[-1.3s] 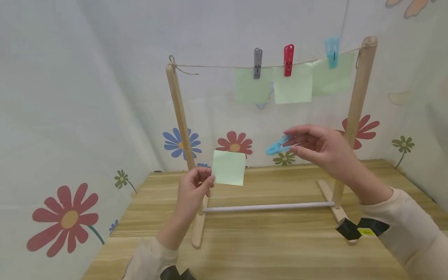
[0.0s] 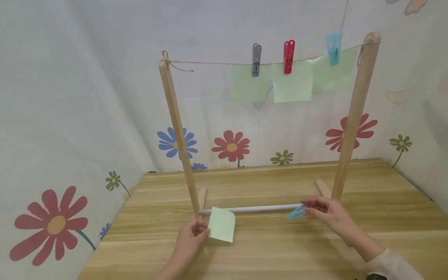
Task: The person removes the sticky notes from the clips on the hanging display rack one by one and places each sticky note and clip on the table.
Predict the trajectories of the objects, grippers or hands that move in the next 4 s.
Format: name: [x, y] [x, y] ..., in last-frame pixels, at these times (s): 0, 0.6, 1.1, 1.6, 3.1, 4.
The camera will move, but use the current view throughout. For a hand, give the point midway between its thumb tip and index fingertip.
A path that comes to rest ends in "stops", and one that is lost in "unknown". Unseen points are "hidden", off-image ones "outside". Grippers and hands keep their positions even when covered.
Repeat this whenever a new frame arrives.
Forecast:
light blue clothespin: [298, 212] [305, 222] [306, 221] [306, 221] [310, 228] [310, 228]
light green sticky note: [221, 225] [217, 231] [217, 233] [219, 238] stops
left hand: [206, 226] [201, 233] [200, 233] [200, 235] [210, 179] [217, 112]
right hand: [298, 203] [305, 213] [307, 215] [308, 217] [306, 163] [283, 58]

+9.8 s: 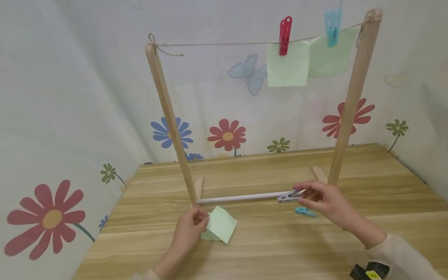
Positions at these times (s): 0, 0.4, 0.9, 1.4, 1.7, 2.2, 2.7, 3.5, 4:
gray clothespin: [290, 197] [294, 208] [298, 218] [296, 220] [297, 221] [297, 223] stops
left hand: [204, 215] [202, 217] [201, 221] [201, 223] [201, 222] [203, 220] [210, 202] [227, 148] [248, 120]
right hand: [289, 193] [295, 204] [296, 213] [297, 218] [297, 220] [298, 219] [306, 192] [323, 111] [315, 45]

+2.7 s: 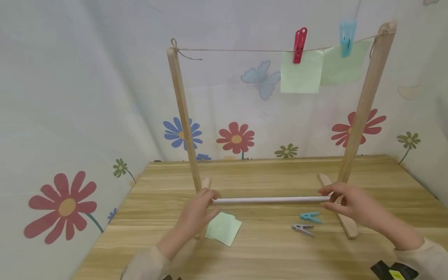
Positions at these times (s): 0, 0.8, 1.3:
left hand: [216, 201] [237, 149] [259, 123]
right hand: [313, 197] [334, 118] [329, 54]

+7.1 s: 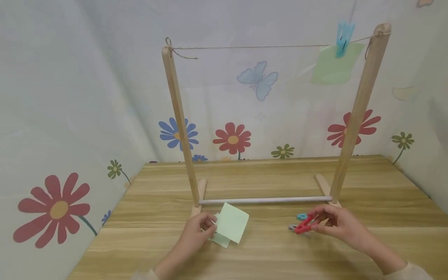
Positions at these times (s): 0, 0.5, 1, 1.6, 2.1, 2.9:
red clothespin: [305, 226] [311, 233] [310, 238] [311, 240] stops
light green sticky note: [232, 223] [230, 232] [230, 233] stops
left hand: [213, 222] [210, 227] [209, 228] [209, 229] [215, 214] [237, 153]
right hand: [304, 218] [309, 228] [310, 235] [311, 234] [321, 209] [346, 114]

